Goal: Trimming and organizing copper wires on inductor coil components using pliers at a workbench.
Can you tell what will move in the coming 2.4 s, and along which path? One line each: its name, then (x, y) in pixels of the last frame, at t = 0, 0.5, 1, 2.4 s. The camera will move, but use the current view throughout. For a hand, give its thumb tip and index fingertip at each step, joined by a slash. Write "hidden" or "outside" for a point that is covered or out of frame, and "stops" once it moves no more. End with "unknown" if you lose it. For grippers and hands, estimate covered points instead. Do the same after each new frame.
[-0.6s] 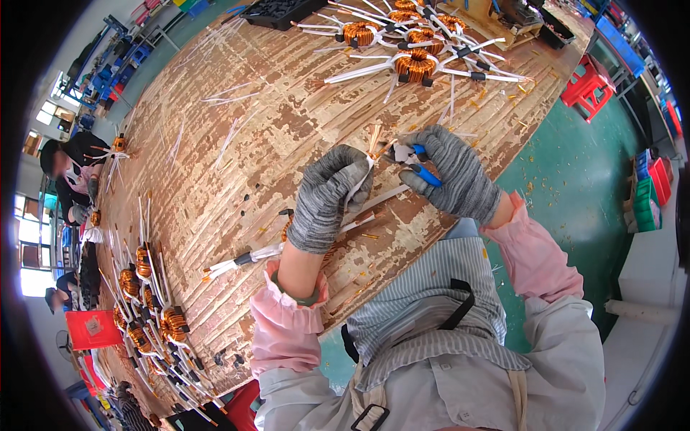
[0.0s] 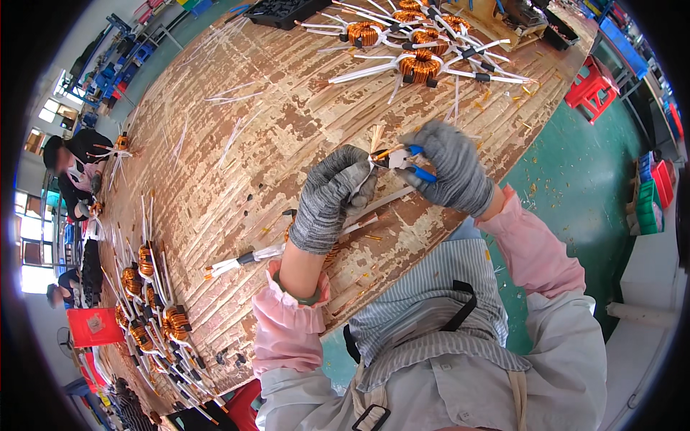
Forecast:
blue-handled cutting pliers: (408, 162) (409, 176) (498, 137) (456, 134)
copper inductor coil with white-sleeved leads: (307, 235) (302, 234) (320, 246) (329, 242)
left hand: (362, 164)/(365, 164) (390, 172)/(380, 170) (372, 158)/(380, 156) (416, 146)/(417, 135)
right hand: (405, 171)/(411, 141) (397, 192)/(407, 160) (485, 133)/(473, 129) (452, 156)/(445, 144)

